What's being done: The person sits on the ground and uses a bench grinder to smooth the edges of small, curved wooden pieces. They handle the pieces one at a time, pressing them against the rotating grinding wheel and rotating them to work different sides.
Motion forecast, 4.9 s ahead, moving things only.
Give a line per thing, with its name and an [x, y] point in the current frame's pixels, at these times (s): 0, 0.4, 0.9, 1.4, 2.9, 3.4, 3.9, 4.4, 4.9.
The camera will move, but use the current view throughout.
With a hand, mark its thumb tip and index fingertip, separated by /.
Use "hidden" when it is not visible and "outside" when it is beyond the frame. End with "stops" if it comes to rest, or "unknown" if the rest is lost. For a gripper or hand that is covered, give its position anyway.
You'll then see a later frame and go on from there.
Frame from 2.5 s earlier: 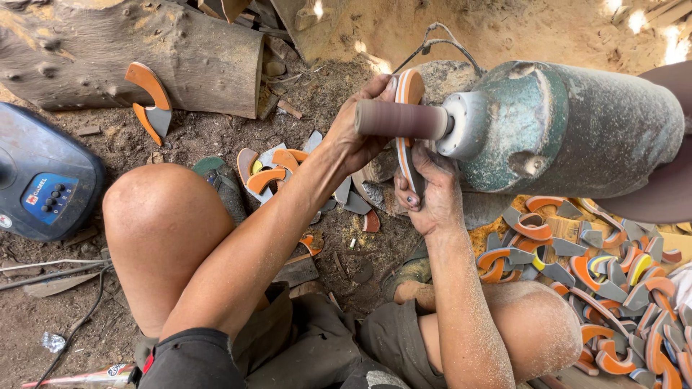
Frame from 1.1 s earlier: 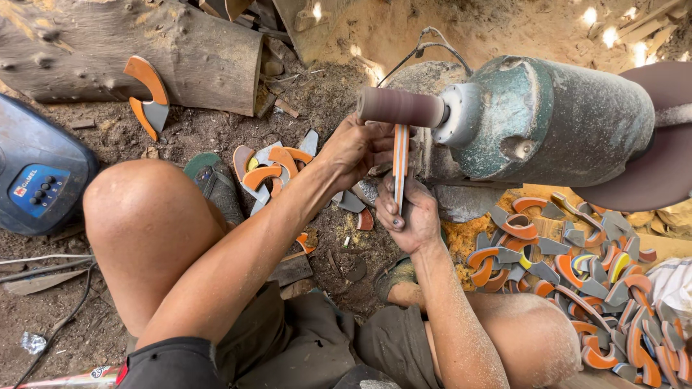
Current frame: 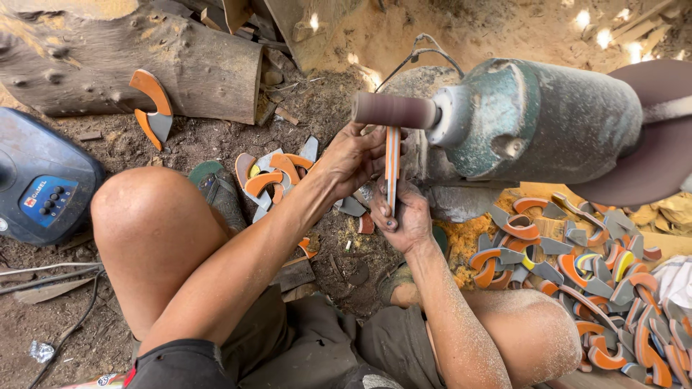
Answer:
curved orange and grey wooden piece with striped edge: [391, 164] [396, 170] [387, 164] [381, 165] [403, 89] [406, 90] [399, 93] [394, 111] [401, 110]
left hand: [385, 127]/[390, 115] [386, 154]/[383, 143] [379, 127]/[394, 119] [386, 120]/[394, 118] [380, 88]/[393, 94] [386, 82]/[398, 90] [387, 117]/[393, 112] [388, 115]/[388, 112] [393, 101]/[393, 103]
right hand: [401, 174]/[386, 189] [406, 186]/[397, 167] [395, 158]/[375, 171] [394, 138]/[376, 156] [376, 135]/[374, 135] [376, 129]/[373, 123] [378, 156]/[376, 160] [381, 154]/[396, 155] [386, 150]/[402, 150]

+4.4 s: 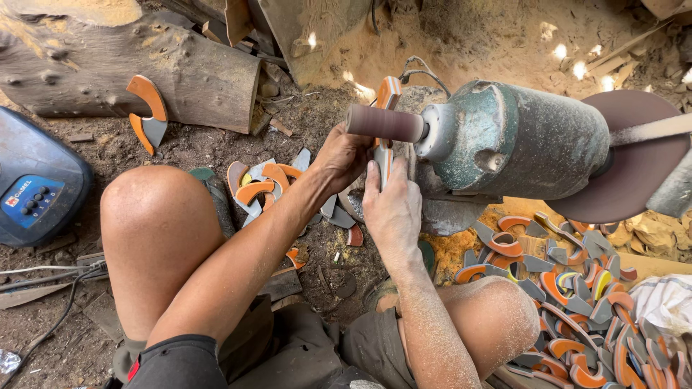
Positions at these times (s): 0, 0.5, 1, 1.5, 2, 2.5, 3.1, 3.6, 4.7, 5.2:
curved orange and grey wooden piece with striped edge: [385, 128] [392, 127] [381, 160] [386, 146] [385, 157] [394, 141] [389, 143] [382, 174] [383, 139] [377, 158]
left hand: [379, 131]/[380, 129] [384, 118]/[384, 120] [375, 156]/[381, 153] [378, 138]/[388, 136] [371, 149]/[382, 142] [382, 135]/[390, 128] [377, 135]/[382, 131] [364, 166]/[366, 162] [372, 70]/[385, 74] [376, 92]/[386, 102]
right hand: [371, 166]/[385, 168] [376, 163]/[391, 164] [377, 190]/[390, 193] [386, 170]/[391, 173] [395, 181]/[393, 184] [397, 170]/[392, 169] [393, 170]/[389, 170] [399, 196]/[391, 193] [398, 158]/[382, 153] [387, 178]/[370, 170]

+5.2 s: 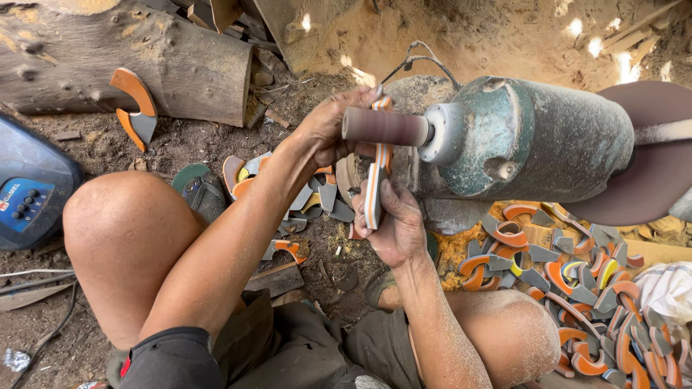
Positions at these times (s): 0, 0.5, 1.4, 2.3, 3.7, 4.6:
curved orange and grey wooden piece with striped edge: [379, 162] [384, 155] [382, 152] [382, 201] [371, 172] [399, 110]
left hand: [377, 89]/[388, 99] [364, 82]/[377, 86] [360, 79]/[376, 82] [374, 137]/[395, 143] [367, 133]/[379, 126] [380, 120]/[386, 119]
right hand: [391, 184]/[373, 175] [398, 171]/[385, 163] [398, 168]/[384, 156] [380, 222]/[369, 204] [355, 198]/[364, 201] [359, 151]/[366, 162]

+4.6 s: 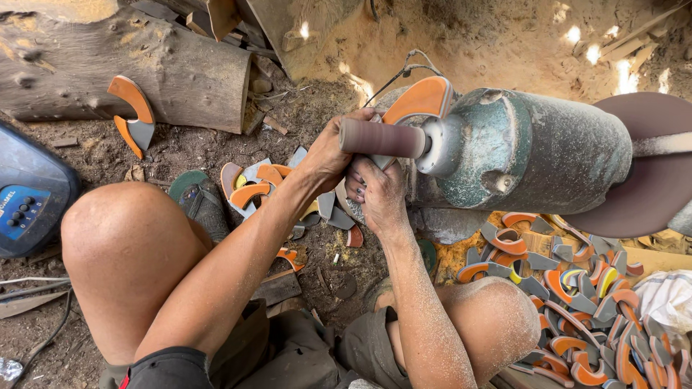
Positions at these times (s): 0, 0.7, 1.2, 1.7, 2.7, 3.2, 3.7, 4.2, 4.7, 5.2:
curved orange and grey wooden piece with striped edge: [398, 117] [386, 127] [385, 118] [384, 121] [376, 186] [384, 153] [385, 149] [380, 193] [384, 161] [383, 180]
left hand: [378, 127]/[385, 126] [375, 146]/[384, 143] [386, 132]/[391, 123] [382, 148]/[386, 136] [364, 147]/[373, 131] [380, 129]/[380, 107] [381, 127]/[384, 105] [376, 153]/[389, 143] [378, 134]/[383, 116] [378, 143]/[387, 132]
right hand: [357, 158]/[364, 169] [363, 183]/[368, 164] [379, 166]/[389, 153] [377, 175]/[385, 165] [355, 191]/[357, 199] [361, 169]/[367, 187] [363, 170]/[368, 186] [358, 202]/[358, 214] [360, 183]/[367, 200] [360, 193]/[362, 207]

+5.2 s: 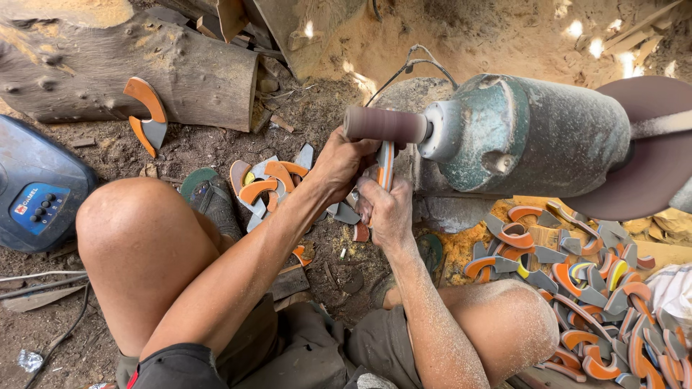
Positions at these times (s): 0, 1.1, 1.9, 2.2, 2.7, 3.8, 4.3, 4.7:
curved orange and grey wooden piece with striped edge: [385, 173] [388, 145] [378, 173] [383, 155] [388, 206] [385, 158] [381, 187] [385, 200]
left hand: [380, 137]/[388, 126] [380, 114]/[394, 106] [375, 133]/[377, 116] [378, 121]/[380, 103] [379, 167]/[381, 149] [381, 119]/[388, 107] [381, 143]/[388, 142] [385, 159]/[397, 152]
right hand: [363, 185]/[366, 199] [376, 171]/[381, 186] [364, 163]/[365, 170] [367, 152]/[366, 157] [374, 207]/[366, 210] [395, 139]/[377, 148] [387, 167]/[373, 171] [397, 182]/[377, 189]

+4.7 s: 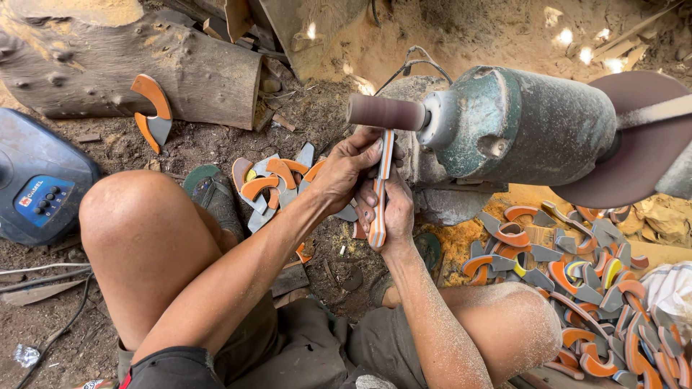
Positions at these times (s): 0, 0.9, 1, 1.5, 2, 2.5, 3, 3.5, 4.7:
curved orange and grey wooden piece with striped edge: [382, 186] [391, 149] [391, 149] [388, 185] [374, 181] [379, 148] [372, 174] [369, 228] hidden
curved orange and grey wooden piece: [301, 253] [301, 253] [301, 253] [301, 253] [301, 253] [301, 253] [301, 253] [301, 253] [279, 221]
left hand: [382, 145]/[394, 139] [380, 107]/[396, 109] [377, 103]/[400, 107] [377, 144]/[392, 129] [371, 146]/[374, 129] [372, 106]/[376, 95] [372, 133]/[381, 129] [326, 177]/[326, 179] [256, 224]/[263, 218]
right hand: [394, 168]/[374, 175] [396, 137]/[390, 143] [397, 137]/[391, 140] [400, 168]/[385, 170] [387, 167]/[367, 175] [391, 134]/[370, 135] [385, 159]/[365, 169] [374, 241]/[370, 240] [415, 236]/[408, 234]

